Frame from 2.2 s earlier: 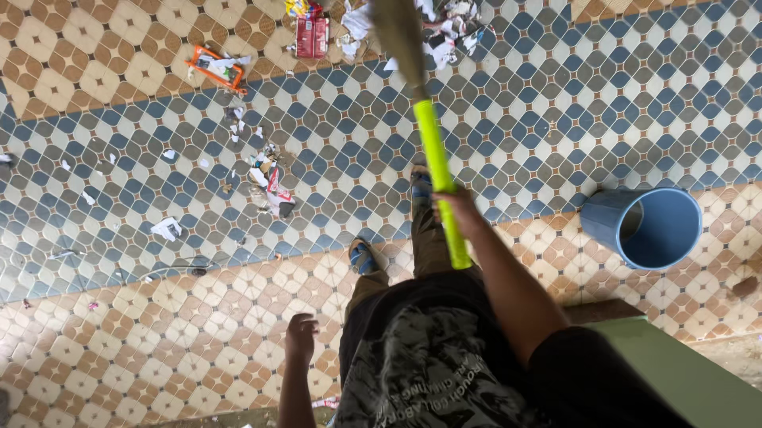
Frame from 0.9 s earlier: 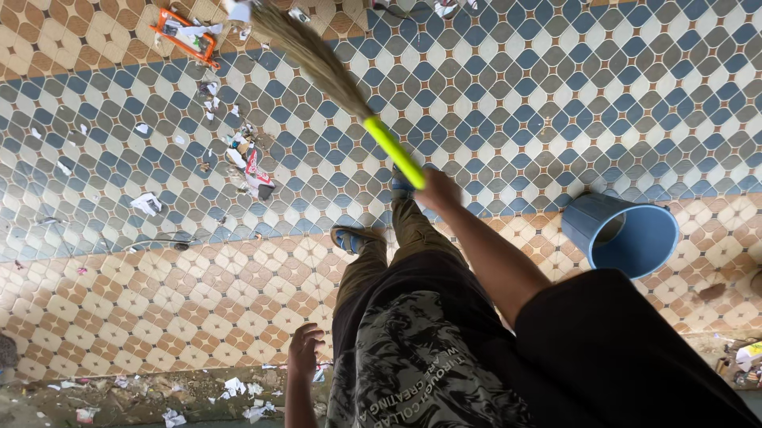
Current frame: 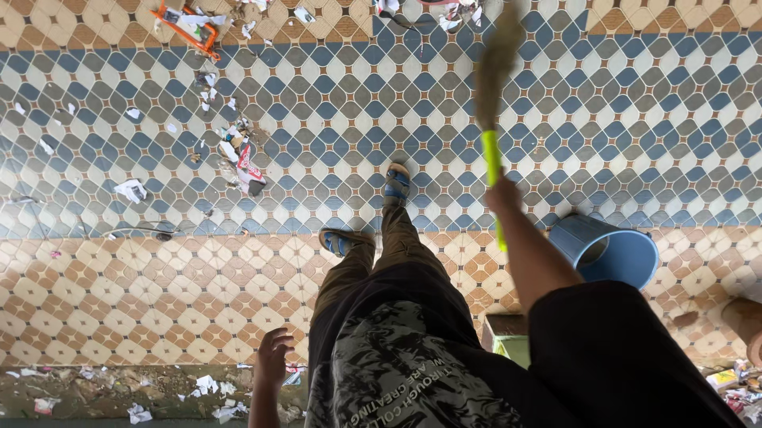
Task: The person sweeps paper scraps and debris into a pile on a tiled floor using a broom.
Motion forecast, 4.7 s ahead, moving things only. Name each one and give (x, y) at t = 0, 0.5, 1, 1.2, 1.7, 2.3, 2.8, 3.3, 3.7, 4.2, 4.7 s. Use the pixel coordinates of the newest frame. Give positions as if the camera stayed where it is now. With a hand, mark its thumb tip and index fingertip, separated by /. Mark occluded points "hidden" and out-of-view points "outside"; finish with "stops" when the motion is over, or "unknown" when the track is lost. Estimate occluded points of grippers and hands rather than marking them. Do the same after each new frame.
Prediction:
grass broom with neon green handle: (488, 131) (354, 119) (503, 168) (489, 176) (316, 129) (446, 183) (374, 177) (369, 66) (477, 19) (353, 21) (371, 22)
left hand: (283, 344)/(286, 327) (284, 353)/(283, 334) (289, 344)/(290, 323) (297, 350)/(297, 330) (304, 389)/(303, 370) (307, 343)/(308, 326) (315, 305)/(311, 298) (414, 187)/(408, 193) (429, 111)/(421, 107) (318, 114)/(301, 117) (316, 131)/(303, 125)
right hand: (491, 188)/(504, 161) (381, 188)/(387, 159) (520, 245)/(529, 230) (501, 238)/(509, 223) (346, 183)/(352, 174) (484, 254)/(490, 224) (404, 227)/(405, 206) (396, 167)/(410, 142) (457, 135)/(477, 112) (496, 223)/(504, 217) (496, 208)/(500, 206)

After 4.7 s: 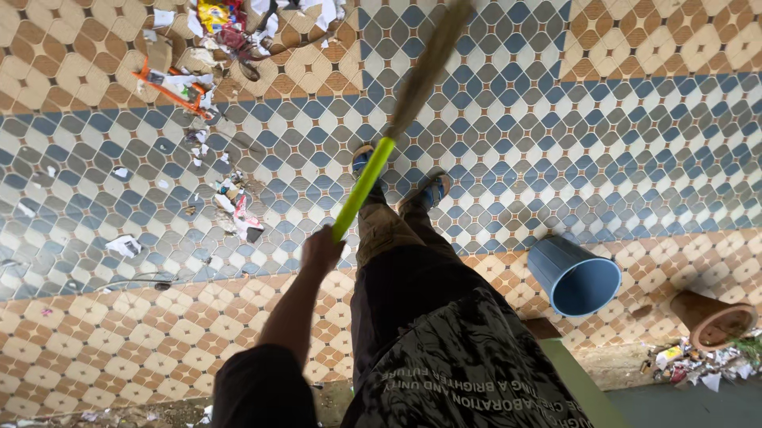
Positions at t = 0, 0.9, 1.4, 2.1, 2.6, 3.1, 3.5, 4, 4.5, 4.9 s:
grass broom with neon green handle: (388, 139) (371, 118) (499, 156) (423, 95) (262, 155) (315, 174) (311, 186) (253, 205) (514, 168) (414, 202)
bunch of white paper scraps: (269, 17) (269, 17) (269, 17) (269, 17) (247, 14) outside stops
left hand: (345, 241)/(332, 234) (334, 222)/(321, 215) (408, 212)/(405, 197) (401, 176)/(383, 172) (302, 246)/(297, 261) (339, 289)/(328, 292) (327, 279)/(320, 285) (301, 315)/(297, 320) (483, 274)/(468, 262) (450, 294)/(448, 286)
right hand: (505, 296)/(505, 287) (488, 290)/(487, 281) (494, 305)/(487, 294) (498, 297)/(496, 288) (487, 240)/(492, 232) (481, 247)/(484, 238) (471, 240)/(473, 231) (442, 248)/(441, 239) (482, 209)/(503, 189) (413, 239)/(416, 231)

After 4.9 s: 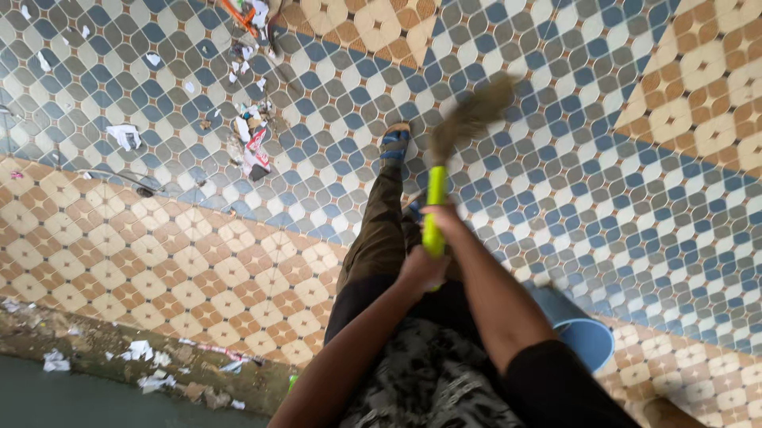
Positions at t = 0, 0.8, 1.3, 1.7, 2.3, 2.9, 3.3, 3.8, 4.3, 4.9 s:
grass broom with neon green handle: (438, 168) (507, 124) (376, 68) outside (608, 15) outside outside outside outside (619, 18)
left hand: (443, 276)/(443, 269) (453, 207)/(436, 213) (373, 171)/(365, 178) (472, 130)/(454, 118) (331, 127)/(326, 132) (343, 147)/(339, 151) (337, 110)/(333, 108) (344, 106)/(338, 103) (358, 149)/(349, 150) (354, 71)/(349, 64)
right hand: (421, 210)/(428, 205) (464, 161)/(479, 157) (359, 131)/(380, 108) (461, 54)/(488, 29) (580, 48)/(588, 49) outside (648, 27)/outside (623, 33)/(624, 25) outside (623, 87)/(638, 53)

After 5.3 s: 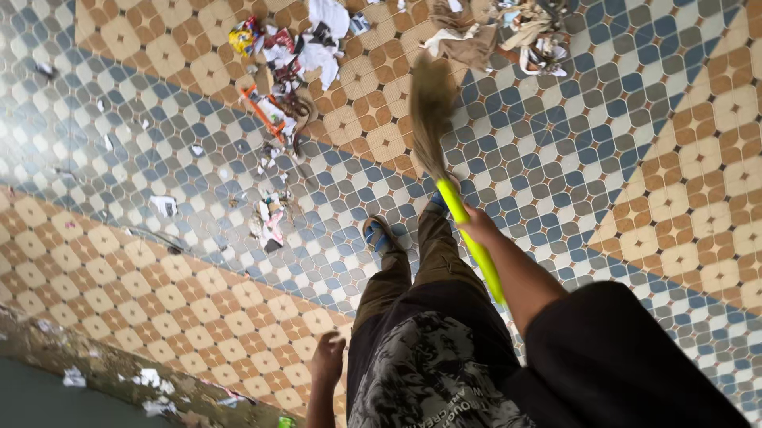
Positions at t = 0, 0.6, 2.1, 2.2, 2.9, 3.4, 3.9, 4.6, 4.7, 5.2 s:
grass broom with neon green handle: (443, 181) (413, 203) (481, 395) (463, 377) (393, 276) (521, 273) (462, 153) (544, 192) (575, 213) (555, 191)
brown and cream rag: (460, 38) (460, 38) (460, 38) (460, 38) (460, 38) (460, 38) (460, 38) outside outside outside
left hand: (339, 337)/(333, 331) (337, 340)/(334, 337) outside outside (296, 382)/(293, 371) (271, 298)/(269, 286) (324, 356)/(321, 350) (305, 265)/(302, 252) (308, 269)/(304, 257) (279, 293)/(274, 280)
right hand: (454, 226)/(456, 199) (455, 267)/(456, 231) outside (487, 421)/outside (422, 337)/(438, 329) (496, 312)/(496, 314) (440, 194)/(450, 190) (534, 273)/(552, 252) (550, 289)/(567, 273) (531, 217)/(538, 223)

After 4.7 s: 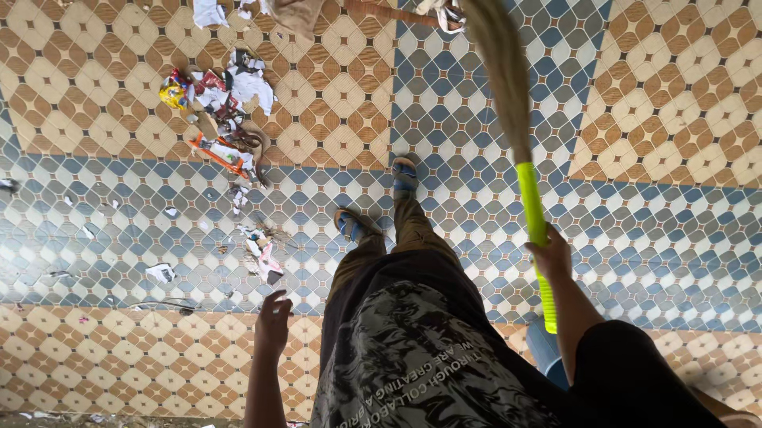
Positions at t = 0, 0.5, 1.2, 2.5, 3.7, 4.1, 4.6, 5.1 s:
grass broom with neon green handle: (524, 164) (503, 147) (364, 115) (386, 31) (519, 51) (433, 46) (395, 37) (577, 82)
tangled bundle of cloth and paper scraps: (449, 13) (449, 13) (449, 13) (449, 13) (449, 13) outside outside outside
left hand: (288, 303)/(283, 292) (270, 333)/(263, 323) (323, 358)/(317, 352) (271, 262)/(268, 255) (259, 195)/(263, 187) (314, 273)/(312, 268) (338, 277)/(336, 272) (337, 238)/(333, 230)
right hand: (524, 244)/(536, 223) (488, 180)/(498, 182) (394, 172)/(403, 145) (401, 107)/(407, 93) (496, 102)/(499, 103) (423, 107)/(432, 95) (434, 107)/(435, 86) (564, 158)/(581, 132)

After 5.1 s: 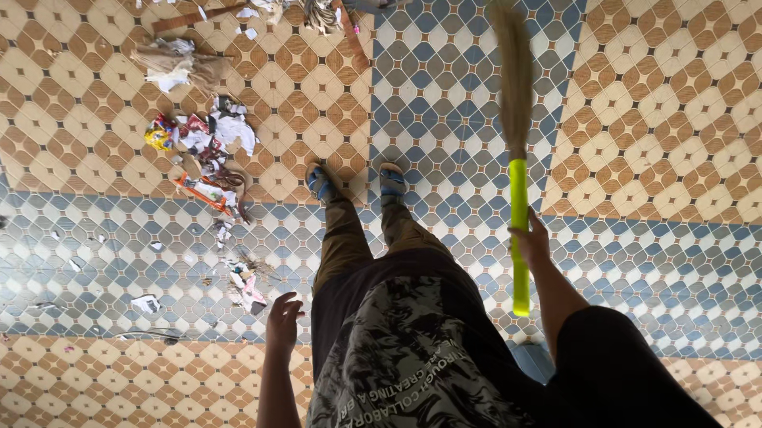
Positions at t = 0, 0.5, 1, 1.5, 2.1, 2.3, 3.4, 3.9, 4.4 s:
grass broom with neon green handle: (518, 160) (410, 147) (354, 147) (481, 201) (299, 238) (355, 241) (550, 113) (390, 110) (470, 75)
bunch of white paper scraps: (233, 125) (233, 125) (233, 125) (233, 125) (222, 206) (226, 121) stops
tangled bundle of cloth and paper scraps: (304, 12) (304, 12) (304, 12) (304, 12) (304, 12) (304, 12) (304, 12) (364, 22) (340, 15)
left hand: (298, 305)/(295, 295) (305, 337)/(302, 327) (308, 338)/(304, 329) (303, 347)/(300, 336) (313, 390)/(316, 382) (335, 341)/(336, 333) (410, 286)/(407, 274) (455, 213)/(450, 209) (523, 171)/(507, 181)
right hand: (508, 229)/(524, 204) (411, 194)/(413, 186) (401, 203)/(397, 185) (474, 251)/(483, 239) (329, 283)/(331, 266) (384, 293)/(384, 275) (546, 161)/(547, 159) (417, 161)/(416, 158) (482, 146)/(484, 138)

